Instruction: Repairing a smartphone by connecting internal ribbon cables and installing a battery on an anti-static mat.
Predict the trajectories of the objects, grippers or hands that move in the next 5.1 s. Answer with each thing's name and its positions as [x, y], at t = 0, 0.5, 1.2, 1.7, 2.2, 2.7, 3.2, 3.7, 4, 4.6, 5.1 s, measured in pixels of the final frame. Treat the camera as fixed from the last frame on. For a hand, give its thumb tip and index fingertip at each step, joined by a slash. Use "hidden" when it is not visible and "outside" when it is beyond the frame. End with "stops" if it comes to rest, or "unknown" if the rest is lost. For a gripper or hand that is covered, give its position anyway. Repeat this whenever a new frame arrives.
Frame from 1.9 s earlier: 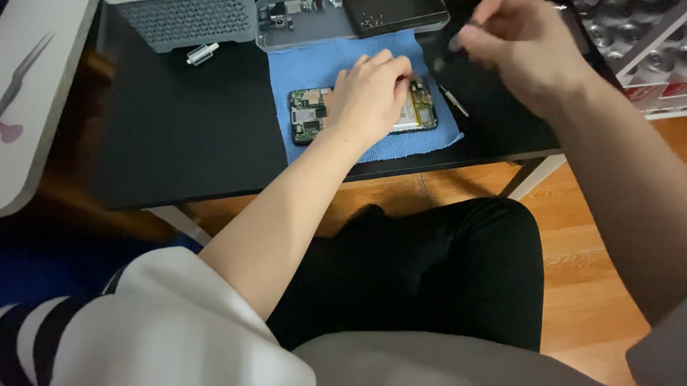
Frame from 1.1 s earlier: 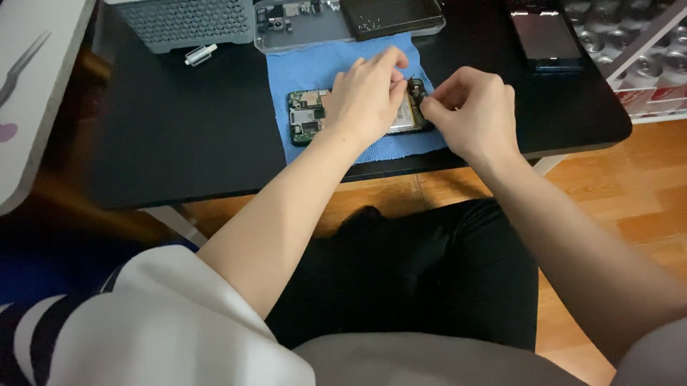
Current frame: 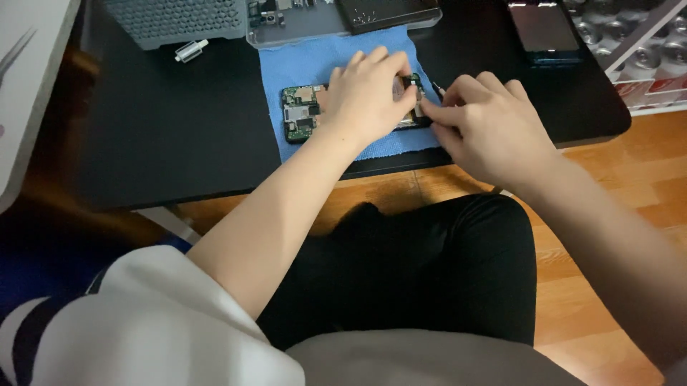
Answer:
black speaker module: [416, 99] [417, 97] [417, 97] [417, 97] [417, 97] [417, 97] [415, 97] [413, 91] [414, 90] [443, 42] [374, 26]
left hand: [413, 87]/[405, 81] [412, 105]/[403, 93] [421, 108]/[408, 86] [421, 108]/[407, 86] [422, 108]/[410, 83] [417, 112]/[408, 83] [410, 102]/[400, 70] [400, 99]/[399, 70] [400, 101]/[398, 69] [406, 100]/[400, 65] [357, 44]/[355, 45]
right hand: [436, 123]/[425, 107] [434, 98]/[425, 99] [417, 15]/[418, 13] [414, 3]/[414, 0] outside [431, 121]/[418, 73] [427, 127]/[416, 75] [410, 120]/[407, 65] [409, 127]/[400, 62] [458, 25]/[453, 17] [389, 18]/[391, 12]

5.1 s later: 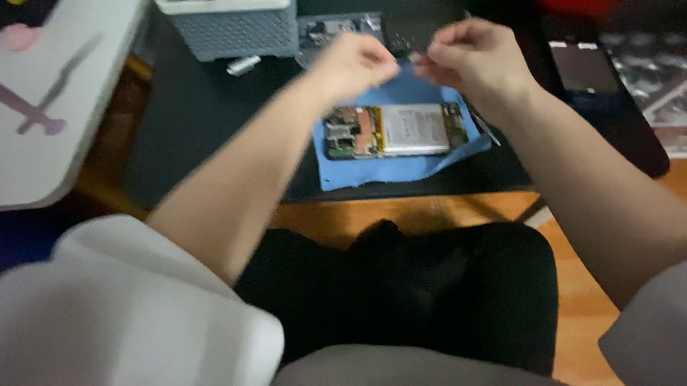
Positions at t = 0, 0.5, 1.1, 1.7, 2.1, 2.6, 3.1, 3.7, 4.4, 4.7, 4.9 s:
black speaker module: [419, 57] [346, 47] hidden hidden hidden hidden hidden hidden [345, 50] stops
thin black antenna cable: hidden hidden hidden hidden hidden [431, 127] [410, 116] hidden hidden hidden hidden
left hand: [396, 70]/[394, 70] [347, 47]/[341, 48] [373, 5]/outside outside/[371, 1] [376, 19]/[351, 27] [321, 90]/[335, 93] [322, 104]/[333, 104] [323, 104]/[332, 101] [318, 108]/[329, 107] [321, 115]/[333, 111] [322, 115]/[332, 113]
right hand: [434, 50]/[436, 45] [466, 177]/[463, 175] [487, 152]/[485, 159] [486, 136]/[482, 142] unknown

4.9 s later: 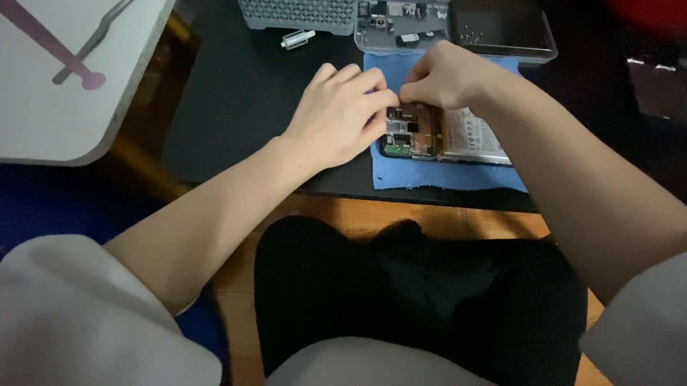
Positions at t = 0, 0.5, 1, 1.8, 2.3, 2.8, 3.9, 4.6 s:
left hand: [380, 108]/[389, 106] [375, 105]/[393, 103] [363, 98]/[375, 94] [370, 105]/[391, 100] [388, 103]/[390, 103] [388, 103]/[396, 100] [391, 103]/[401, 108] [385, 106]/[401, 108]
right hand: [405, 97]/[410, 110] [402, 99]/[406, 104] [396, 99]/[405, 106] [399, 101]/[410, 107] [421, 95]/[427, 103] stops

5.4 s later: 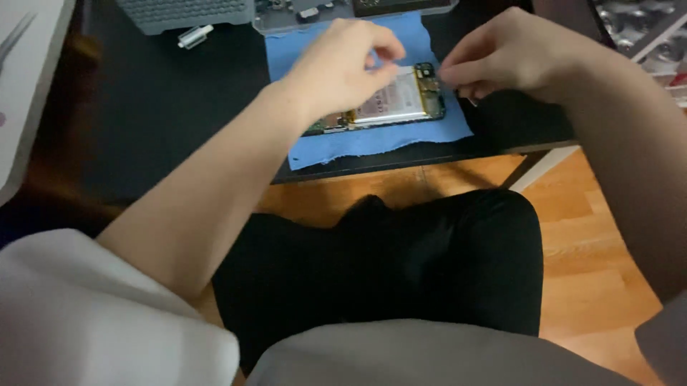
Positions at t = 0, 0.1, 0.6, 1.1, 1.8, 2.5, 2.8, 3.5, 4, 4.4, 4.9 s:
left hand: [390, 68]/[400, 55] [420, 72]/[423, 64] [421, 62]/[417, 76] [415, 56]/[415, 66] [405, 55]/[406, 68] [405, 51]/[406, 60] [407, 50]/[408, 57] [416, 69]/[418, 70] [417, 71]/[416, 71] [413, 74]/[412, 70] [414, 70]/[412, 58]
right hand: [445, 80]/[441, 80] [437, 81]/[435, 83] [431, 81]/[428, 83] [438, 78]/[437, 80] [439, 92]/[434, 85] [425, 84]/[437, 89] [422, 74]/[416, 82] [426, 80]/[412, 84] [423, 81]/[422, 74] [413, 77]/[422, 82] [413, 76]/[422, 76]

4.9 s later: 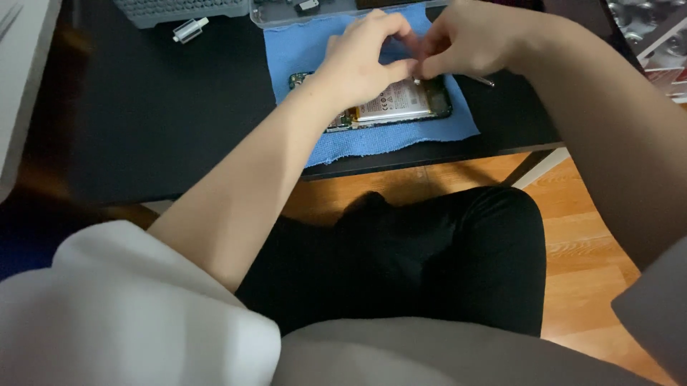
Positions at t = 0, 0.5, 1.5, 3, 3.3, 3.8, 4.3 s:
thin black antenna cable: [416, 60] [397, 57] hidden hidden hidden hidden hidden
left hand: [418, 66]/[416, 53] [385, 62]/[392, 58] [325, 73]/[333, 69] [321, 80]/[326, 65] [319, 80]/[325, 68] [321, 79]/[326, 66] [323, 77]/[324, 61]
right hand: [417, 72]/[426, 71] [421, 69]/[426, 76] [350, 76]/[365, 95] [325, 84]/[353, 95] [327, 82]/[353, 96] [332, 85]/[340, 72] [358, 135]/[341, 71]

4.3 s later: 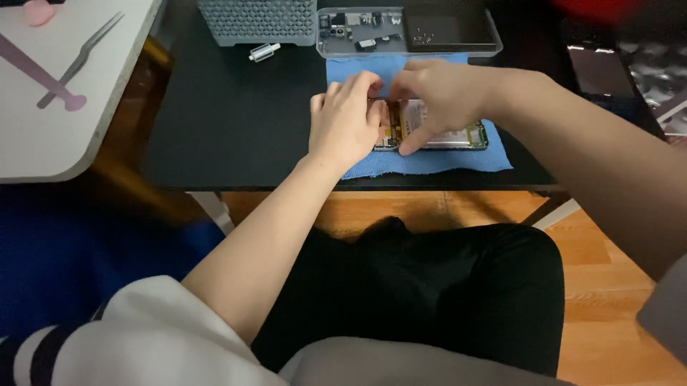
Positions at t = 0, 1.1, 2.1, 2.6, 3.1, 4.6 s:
silver phone battery with yellow edges: [436, 127] [441, 120] [562, 103] stops
orange ribbon cable: hidden hidden [455, 125] hidden hidden [431, 115]
left hand: [377, 103]/[380, 90] [378, 104]/[380, 93] [443, 104]/[446, 113] [456, 101]/[461, 110] [465, 108]/[467, 110] [387, 118]/[393, 125]
right hand: [403, 155]/[393, 100] [418, 113]/[421, 93] [600, 81]/[610, 70] [482, 132]/[488, 132] [478, 133]/[482, 120] [470, 115]/[479, 114]

